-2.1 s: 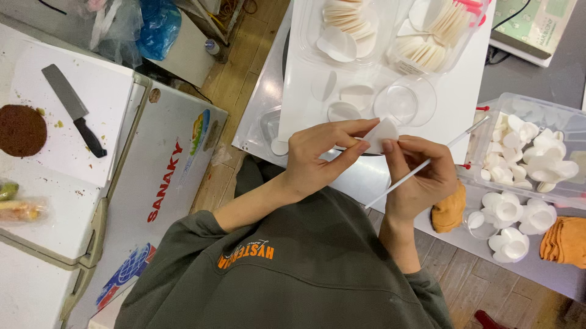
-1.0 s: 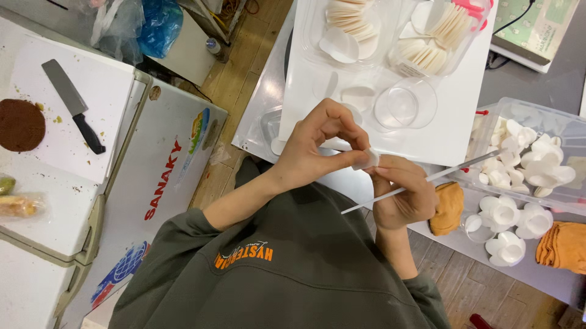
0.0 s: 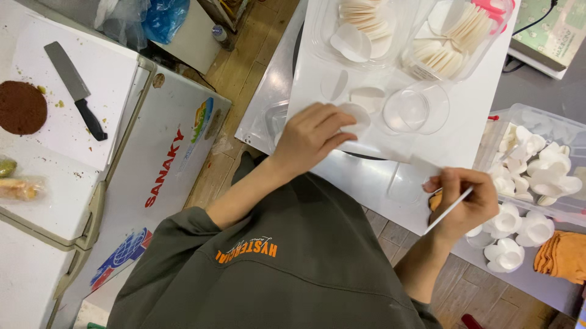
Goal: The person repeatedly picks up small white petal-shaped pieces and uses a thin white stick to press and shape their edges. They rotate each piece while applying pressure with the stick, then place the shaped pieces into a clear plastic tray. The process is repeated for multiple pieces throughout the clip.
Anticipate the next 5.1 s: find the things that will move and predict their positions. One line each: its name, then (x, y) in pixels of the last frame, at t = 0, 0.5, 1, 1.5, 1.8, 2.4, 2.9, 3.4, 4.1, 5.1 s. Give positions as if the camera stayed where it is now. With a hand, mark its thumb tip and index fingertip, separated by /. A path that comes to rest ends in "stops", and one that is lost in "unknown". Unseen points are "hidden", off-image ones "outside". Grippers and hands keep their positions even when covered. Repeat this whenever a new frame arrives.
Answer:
thin white brush: (458, 201) (474, 171) (405, 183) (415, 183) (395, 184) (404, 187) (399, 179) (421, 189) (417, 213) (505, 104)
layered white petal piece: (426, 167) (427, 148) stops
round white petal: (355, 118) (349, 117) (362, 170) (382, 160) (363, 167) (366, 182) (378, 193) (379, 181) (366, 186) (342, 154)
thin white petal: (333, 84) (333, 84) (333, 84) (332, 91) (348, 169) (362, 182) (377, 193) (379, 181) (366, 185) (341, 153)
left hand: (354, 138)/(350, 121) (347, 122)/(353, 113) (355, 170)/(362, 156) (329, 89)/(326, 84) (358, 163)/(372, 145) (350, 168)/(367, 161) (356, 179)/(374, 163) (361, 198)/(376, 173) (344, 203)/(356, 172) (312, 149)/(332, 145)
right hand: (449, 165)/(447, 172) (458, 146)/(461, 149) (371, 173)/(376, 165) (391, 162)/(395, 149) (366, 173)/(366, 165) (379, 180)/(379, 176) (423, 183)/(392, 186) (389, 179)/(400, 171) (343, 203)/(365, 196) (459, 89)/(467, 104)

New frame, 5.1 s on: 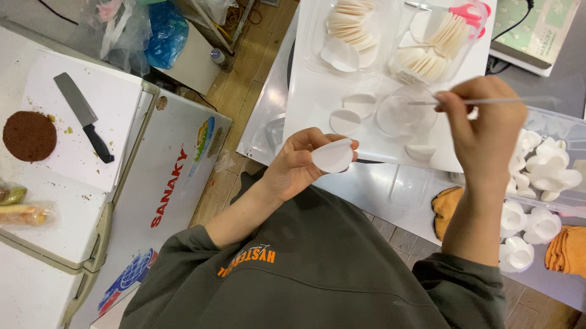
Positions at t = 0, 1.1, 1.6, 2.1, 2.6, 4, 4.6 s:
thin white brush: (485, 101) (469, 230) (434, 176) (444, 218) (438, 211) (406, 173) (451, 103)
layered white petal piece: (420, 151) (420, 151) (413, 163) (387, 194) (380, 195) (357, 163) (346, 157)
round white petal: (332, 156) (362, 160) (329, 135) (381, 183) (379, 187) hidden hidden
thin white petal: (332, 156) (362, 160) (329, 135) hidden hidden hidden hidden
left hand: (306, 154)/(325, 150) (341, 158)/(359, 147) (309, 139)/(327, 121) (362, 191)/(375, 174) (358, 201)/(373, 180) (360, 172)/(359, 160) (333, 158)/(339, 144)
right hand: (440, 91)/(450, 104) (413, 214)/(431, 186) (416, 168)/(417, 161) (396, 212)/(396, 206) (386, 205)/(387, 200) (371, 169)/(377, 156) (414, 100)/(418, 102)

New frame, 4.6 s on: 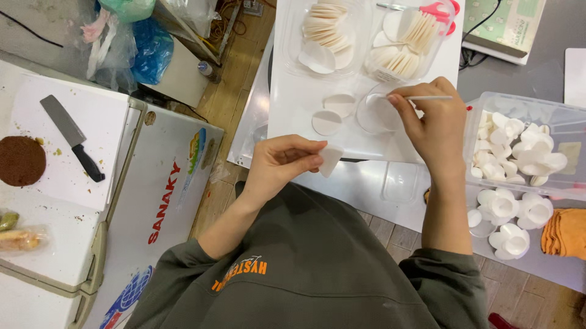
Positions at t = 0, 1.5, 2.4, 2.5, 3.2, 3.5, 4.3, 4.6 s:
thin white brush: (428, 98) (378, 182) (412, 184) (411, 184) (413, 167) (411, 165) (408, 173) (393, 178)
layered white petal piece: (330, 159) (352, 200) (387, 183) (386, 182) (371, 142) (369, 141) (372, 147) (359, 158)
thin white petal: hidden (337, 106) (342, 101) (342, 101) (351, 139) (352, 144) hidden hidden
left hand: (318, 161)/(322, 146) (343, 191)/(351, 180) (330, 107)/(334, 98) (330, 107)/(335, 98) (347, 139)/(338, 142) (348, 143)/(339, 145) (356, 162)/(356, 147) (353, 164)/(344, 136)
right hand: (392, 97)/(396, 99) (351, 190)/(351, 177) (390, 186)/(393, 168) (388, 185)/(392, 169) (377, 149)/(389, 140) (375, 147)/(388, 135) (377, 150)/(391, 144) (360, 161)/(374, 157)

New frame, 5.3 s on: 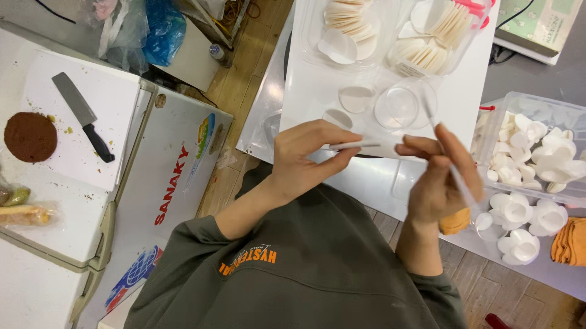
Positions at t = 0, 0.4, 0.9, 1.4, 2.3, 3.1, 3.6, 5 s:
thin white brush: (449, 155) (450, 114) (411, 200) (398, 206) (402, 174) (432, 177) (405, 167) (417, 173)
layered white petal piece: (355, 145) (354, 139) (353, 141) (353, 141) (374, 160) (403, 158) (373, 144) (385, 143)
left hand: (353, 149)/(356, 137) (338, 146)/(348, 129) (333, 149)/(345, 128) (332, 147)/(344, 128) (371, 173)/(381, 159) (353, 89)/(347, 84) (373, 123)/(379, 112) (370, 153)/(361, 153)
right hand: (431, 150)/(434, 132) (415, 103)/(420, 108) (394, 176)/(401, 169) (377, 182)/(381, 173) (384, 162)/(385, 155) (412, 159)/(418, 150) (375, 148)/(379, 139) (389, 144)/(400, 132)

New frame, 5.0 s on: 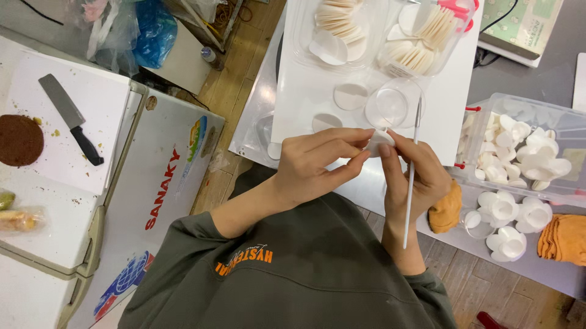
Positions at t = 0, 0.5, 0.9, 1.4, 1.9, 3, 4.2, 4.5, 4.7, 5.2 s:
thin white brush: (412, 172) (402, 183) (400, 189) (406, 187) (418, 178) (450, 149) (458, 161) (461, 167) (429, 177) (371, 155)
layered white petal piece: (380, 143) (371, 158) (366, 168) (368, 164) (375, 166) (423, 125) (426, 109) stops
round white petal: (327, 123) (327, 123) (327, 123) (327, 123) (327, 123) (327, 123) (327, 123) (327, 123) (327, 123) (345, 140)
left hand: (366, 152)/(357, 152) (358, 154)/(355, 140) (359, 168)/(362, 139) (367, 171)/(372, 147) (371, 177)/(383, 149) (328, 125)/(334, 114) (329, 126)/(328, 128) (329, 126)/(328, 129) (330, 127)/(329, 131) (334, 126)/(331, 126)
right hand: (384, 143)/(395, 132) (372, 159)/(385, 151) (367, 165)/(379, 158) (366, 167)/(383, 159) (385, 162)/(392, 149) (425, 130)/(441, 133) (441, 137)/(444, 136) (442, 141)/(446, 139) (405, 152)/(408, 152) (346, 145)/(356, 135)

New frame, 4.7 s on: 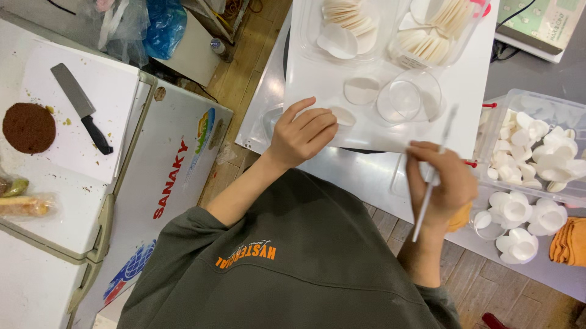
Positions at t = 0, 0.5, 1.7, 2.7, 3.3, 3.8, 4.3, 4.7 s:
thin white brush: (434, 175) (375, 152) (400, 167) (411, 166) (423, 167) (415, 167) (414, 165) (410, 167)
round white petal: (342, 117) (349, 136) (366, 136) (372, 142) (381, 152) (372, 148) (373, 141) (373, 141)
left hand: (334, 122)/(332, 126) (337, 121)/(335, 122) (361, 93)/(358, 77) (372, 129)/(382, 111) (376, 141)/(385, 131) (363, 137)/(378, 122) (361, 131)/(375, 111) (358, 133)/(375, 113)
right hand: (410, 150)/(414, 149) (350, 141)/(360, 132) (381, 143)/(387, 142) (384, 148)/(390, 143) (387, 147)/(398, 149) (386, 162)/(392, 151) (392, 145)/(387, 140) (388, 147)/(399, 136)

